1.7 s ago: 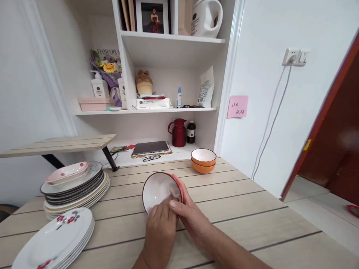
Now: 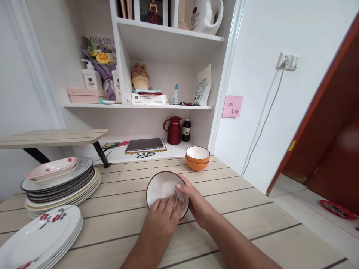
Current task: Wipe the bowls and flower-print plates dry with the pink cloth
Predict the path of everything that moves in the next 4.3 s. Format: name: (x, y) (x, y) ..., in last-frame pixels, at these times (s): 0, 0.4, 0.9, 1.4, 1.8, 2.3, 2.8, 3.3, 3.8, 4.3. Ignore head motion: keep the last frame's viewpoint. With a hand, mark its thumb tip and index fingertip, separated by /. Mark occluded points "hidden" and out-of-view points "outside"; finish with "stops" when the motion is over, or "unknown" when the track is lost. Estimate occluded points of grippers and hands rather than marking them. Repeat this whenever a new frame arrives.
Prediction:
red bowl with white interior: (167, 194) (177, 200) (158, 192) (158, 195) (176, 203) (155, 191) (162, 196) (176, 204) (154, 196) (175, 202)
pink cloth: (178, 196) (181, 199) (168, 193) (169, 193) (183, 203) (165, 190) (174, 196) (182, 203) (165, 193) (182, 203)
left hand: (172, 212)/(181, 202) (176, 213)/(181, 206) (168, 207)/(172, 197) (171, 211)/(176, 203) (179, 217)/(186, 211) (166, 205)/(170, 196) (173, 210)/(179, 201) (178, 216)/(183, 211) (167, 208)/(171, 205) (177, 215)/(185, 210)

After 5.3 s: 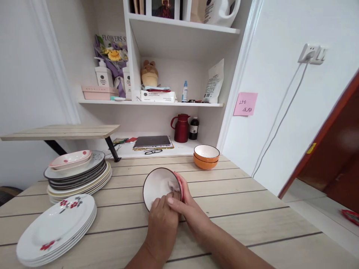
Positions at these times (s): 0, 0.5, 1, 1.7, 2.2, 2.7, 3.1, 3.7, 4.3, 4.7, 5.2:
red bowl with white interior: (163, 190) (178, 192) (172, 190) (177, 192) (173, 188) (167, 193) (188, 200) (169, 188) (175, 192) (177, 190) (175, 185)
pink cloth: (172, 188) (191, 192) (190, 191) (189, 193) (184, 192) (179, 194) (195, 200) (181, 189) (187, 192) (174, 187) (174, 187)
left hand: (175, 203)/(179, 197) (181, 207)/(189, 197) (182, 207)/(184, 198) (181, 208)/(189, 198) (179, 205)/(185, 197) (183, 207)/(185, 199) (187, 212)/(194, 207) (182, 205)/(182, 196) (187, 211)/(191, 199) (158, 193)/(165, 177) (160, 189)/(166, 175)
right hand: (171, 199)/(174, 173) (187, 180)/(181, 170) (193, 187)/(181, 169) (186, 183)/(181, 173) (189, 185)/(182, 168) (177, 188)/(174, 178) (194, 188)/(188, 175) (185, 186)/(184, 167) (185, 185)/(180, 173) (187, 184)/(180, 179) (183, 185)/(172, 182)

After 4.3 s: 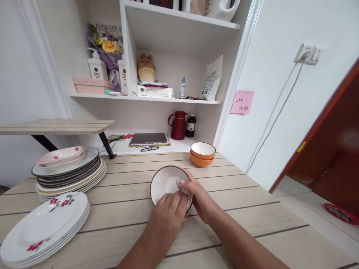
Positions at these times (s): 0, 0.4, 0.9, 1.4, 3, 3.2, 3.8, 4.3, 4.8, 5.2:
red bowl with white interior: (171, 188) (173, 187) (171, 182) (173, 180) (166, 184) (157, 181) (166, 186) (165, 185) (164, 185) (164, 189)
pink cloth: (183, 189) (170, 183) (170, 183) (170, 183) (176, 204) (170, 197) (164, 201) (165, 205) (170, 205) (175, 208)
left hand: (182, 208)/(187, 196) (153, 190)/(160, 174) (156, 186)/(162, 172) (176, 206)/(158, 173) (155, 183)/(158, 176) (148, 180)/(154, 176) (161, 185)/(154, 173) (157, 183)/(154, 173) (159, 181)/(155, 172) (156, 183)/(161, 180)
right hand: (181, 181)/(176, 170) (183, 181)/(176, 175) (179, 181)/(168, 178) (178, 185)/(170, 181) (178, 183)/(174, 176) (187, 172)/(186, 167) (158, 217)/(158, 184) (171, 216)/(154, 206) (177, 212)/(161, 205) (173, 211)/(163, 210)

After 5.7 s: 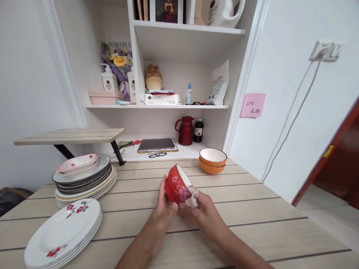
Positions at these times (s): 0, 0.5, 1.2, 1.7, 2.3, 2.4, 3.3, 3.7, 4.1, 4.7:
red bowl with white interior: (178, 185) (176, 195) (173, 198) (177, 189) (174, 199) (168, 197) (178, 193) (179, 198) (170, 199) (176, 190)
pink cloth: (192, 197) (196, 194) (178, 220) (198, 193) (196, 194) (186, 201) (199, 188) (200, 188) (179, 218) (198, 194)
left hand: (173, 199)/(165, 177) (182, 225)/(160, 175) (153, 190)/(174, 196) (172, 200)/(162, 181) (177, 212)/(165, 178) (164, 200)/(163, 179) unknown
right hand: (179, 205)/(179, 203) (183, 197)/(177, 190) (170, 233)/(159, 207) (184, 194)/(178, 192) (184, 198)/(174, 190) (175, 215)/(168, 193) (188, 190)/(180, 189) (189, 191)/(180, 190) (171, 240)/(161, 200) (185, 197)/(179, 189)

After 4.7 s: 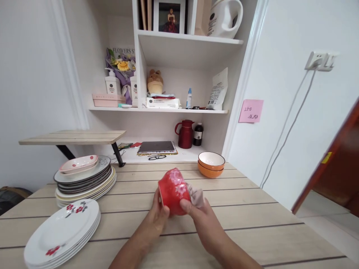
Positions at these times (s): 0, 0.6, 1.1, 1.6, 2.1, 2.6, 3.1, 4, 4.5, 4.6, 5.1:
red bowl with white interior: (174, 192) (175, 200) (169, 205) (176, 195) (178, 200) (166, 205) (170, 202) (168, 199) (170, 209) (170, 209) (174, 201)
pink cloth: (196, 197) (197, 193) (173, 226) (195, 194) (195, 194) (179, 215) (186, 205) (187, 196) (169, 232) (171, 231) (194, 192)
left hand: (164, 204)/(167, 185) (184, 227)/(165, 180) (145, 201)/(172, 203) unknown
right hand: (182, 199)/(177, 191) (185, 197)/(177, 189) (168, 248)/(156, 210) (182, 199)/(177, 198) (183, 195)/(176, 191) (167, 240)/(162, 208) (173, 217)/(172, 218) (178, 214)/(172, 192) (165, 255)/(152, 220) (165, 248)/(156, 225) (187, 191)/(179, 189)

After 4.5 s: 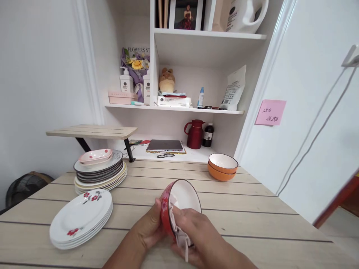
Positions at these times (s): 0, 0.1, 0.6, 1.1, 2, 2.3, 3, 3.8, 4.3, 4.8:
red bowl with white interior: (181, 207) (180, 206) (185, 200) (188, 202) (181, 194) (191, 194) (177, 198) (189, 193) (189, 197) (188, 200)
pink cloth: (179, 229) (181, 228) (206, 192) (207, 191) (201, 195) (213, 187) (193, 202) (212, 189) stops
left hand: (158, 197)/(182, 203) (159, 193)/(184, 203) (182, 212)/(162, 172) (195, 225)/(179, 179) (167, 194)/(180, 186) (189, 213)/(166, 174) (171, 210)/(176, 179) (183, 208)/(172, 180) (194, 223)/(173, 177) (191, 218)/(177, 179)
right hand: (175, 250)/(163, 215) (175, 244)/(166, 220) (199, 190)/(190, 188) (196, 197)/(189, 185) (188, 201)/(186, 199) (205, 184)/(198, 180) (184, 228)/(179, 196) (201, 188)/(194, 182) (202, 189)/(194, 181) (199, 197)/(190, 186)

